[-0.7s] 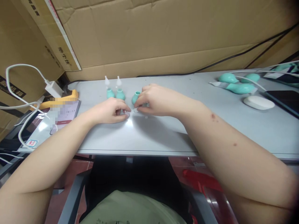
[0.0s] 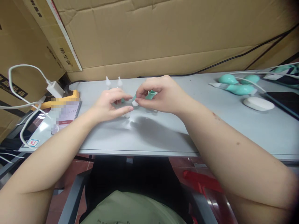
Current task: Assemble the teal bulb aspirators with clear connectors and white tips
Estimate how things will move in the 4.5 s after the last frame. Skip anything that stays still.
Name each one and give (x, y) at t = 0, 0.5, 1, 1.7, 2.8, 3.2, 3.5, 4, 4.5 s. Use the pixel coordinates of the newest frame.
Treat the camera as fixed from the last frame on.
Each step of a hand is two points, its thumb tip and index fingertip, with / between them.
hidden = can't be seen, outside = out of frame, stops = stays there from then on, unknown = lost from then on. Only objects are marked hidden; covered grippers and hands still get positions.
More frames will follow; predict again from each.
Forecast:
white nozzle tip: (135, 103) (129, 103) (125, 99) (125, 103) (128, 109) stops
clear plastic connector: (150, 106) (150, 106) (150, 106) (150, 105) (134, 104) (130, 100) (130, 101) (129, 98) (127, 97)
clear plastic connector: (156, 109) (156, 109) (156, 109) (156, 109) (156, 109) (156, 109) (156, 107) (147, 108) hidden
left hand: (134, 109)/(132, 101) (135, 108)/(136, 102) (131, 103)/(131, 97) (127, 106)/(130, 103) (130, 104)/(133, 97) (134, 105)/(132, 102) (133, 106)/(129, 102) (131, 104)/(130, 99) (130, 100)/(131, 95)
right hand: (138, 100)/(142, 103) (132, 99)/(134, 101) (142, 92)/(142, 95) (152, 103)/(153, 102) (137, 102)/(136, 101) (148, 103)/(150, 99) (158, 110)/(156, 108) (148, 108)/(148, 106) (152, 116)/(155, 120)

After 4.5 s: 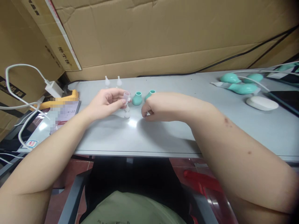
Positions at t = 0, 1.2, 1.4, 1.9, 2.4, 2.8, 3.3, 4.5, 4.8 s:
small translucent valve: (145, 116) (129, 94) (129, 94) (130, 95) (130, 95) hidden hidden hidden hidden
left hand: (130, 100)/(131, 95) (130, 96)/(132, 87) (129, 95)/(132, 87) (128, 95)/(132, 87) (129, 97)/(132, 86) (129, 98)/(134, 89) (129, 95)/(135, 94) (133, 95)/(130, 96) (130, 96)/(126, 91)
right hand: (152, 116)/(155, 120) (130, 95)/(128, 96) (129, 95)/(127, 96) (130, 96)/(130, 93) (129, 96)/(132, 95) (128, 98)/(133, 95) (128, 101)/(127, 90) (130, 96)/(127, 94) (136, 94)/(132, 92)

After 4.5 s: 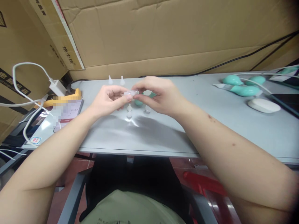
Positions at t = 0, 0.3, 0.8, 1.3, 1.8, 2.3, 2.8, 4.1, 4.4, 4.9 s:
clear plastic connector: (131, 95) (134, 94) (134, 91) (129, 90) (133, 110) (134, 98) (133, 97) (132, 99) stops
teal rubber bulb: (138, 101) (138, 101) (138, 101) (125, 99) (121, 94) (120, 101) (120, 100) (123, 102) (123, 100) (124, 103)
left hand: (136, 95)/(133, 96) (133, 96)/(129, 91) (132, 98)/(129, 92) (137, 99)/(132, 99) (126, 94)/(125, 98) (127, 104)/(127, 104) (129, 103)/(128, 103) (127, 104)/(126, 100) (128, 102)/(125, 98) (128, 105)/(127, 100)
right hand: (134, 95)/(131, 94) (139, 94)/(134, 92) (139, 92)/(135, 89) (131, 94)/(131, 91) (135, 110)/(133, 109) (134, 101)/(138, 99) (133, 100)/(137, 97) (132, 104)/(136, 102) (131, 101)/(136, 100) (132, 103)/(135, 103)

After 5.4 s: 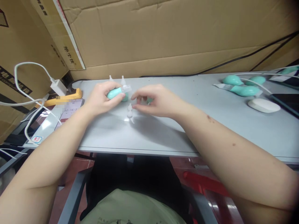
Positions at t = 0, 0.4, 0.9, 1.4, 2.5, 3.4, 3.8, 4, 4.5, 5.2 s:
white nozzle tip: (129, 114) (131, 110) (137, 97) (140, 92) (136, 93) (134, 94) (134, 96) (133, 98) stops
clear plastic connector: (126, 89) (127, 92) (127, 92) (127, 92) (129, 94) (129, 95) (129, 96) (128, 98) stops
teal rubber bulb: (114, 93) (116, 95) (116, 96) (117, 96) (119, 98) (118, 98) (119, 99) stops
left hand: (125, 95)/(122, 94) (125, 97)/(123, 96) (125, 98)/(125, 95) (125, 98)/(125, 96) (130, 99)/(129, 98) (130, 99)/(130, 99) (131, 101)/(130, 102) (131, 102)/(130, 103) (131, 102)/(130, 105) (132, 104)/(132, 106)
right hand: (133, 106)/(131, 102) (136, 106)/(132, 110) (139, 93)/(138, 94) (136, 91)/(140, 90) (134, 97)/(136, 90) (133, 97)/(135, 93) (134, 100)/(135, 98) (135, 101)/(134, 102) (135, 100)/(134, 102) (135, 104)/(132, 101)

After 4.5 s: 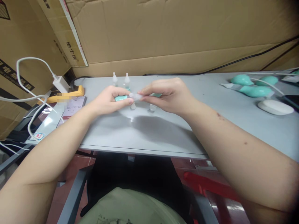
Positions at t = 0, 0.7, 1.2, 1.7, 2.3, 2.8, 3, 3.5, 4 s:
white nozzle tip: (138, 97) (139, 98) (139, 99) (139, 101) (158, 71) (144, 79) stops
clear plastic connector: (132, 96) (133, 97) (133, 99) (134, 100) (151, 80) (141, 86) stops
teal rubber bulb: (121, 98) (122, 99) (123, 102) (125, 103) (144, 89) (140, 94) stops
left hand: (134, 101)/(133, 104) (135, 103)/(135, 105) (135, 103)/(131, 103) (137, 104)/(132, 101) (129, 89)/(129, 79) (132, 101)/(134, 97) (131, 103)/(135, 99) (132, 105)/(134, 101) (131, 104)/(134, 98)
right hand: (140, 99)/(137, 101) (139, 102)/(135, 99) (136, 105)/(140, 106) (136, 106)/(141, 108) (148, 75)/(149, 80) (139, 84)/(143, 87) (139, 84)/(142, 87) (157, 80)/(157, 82) (153, 107)/(151, 103)

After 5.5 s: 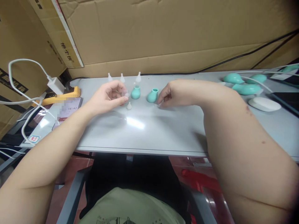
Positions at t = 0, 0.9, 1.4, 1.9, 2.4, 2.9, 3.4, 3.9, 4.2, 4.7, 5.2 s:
white nozzle tip: (129, 106) hidden hidden (130, 103) (132, 94) (133, 93) (132, 92) (131, 92) (132, 92) (130, 95) (131, 96)
clear plastic connector: (126, 97) (132, 101) (137, 105) (158, 119) stops
small translucent valve: hidden (156, 104) (150, 102) (143, 99) (135, 96) hidden hidden hidden hidden hidden hidden
left hand: (130, 100)/(124, 94) (135, 104)/(131, 101) (136, 108)/(136, 108) (128, 105)/(133, 104) (135, 93)/(128, 87) (136, 92)/(128, 90) (134, 92)/(127, 86) (134, 92)/(127, 87) (133, 92)/(128, 88) (134, 95)/(127, 91) (134, 95)/(128, 92)

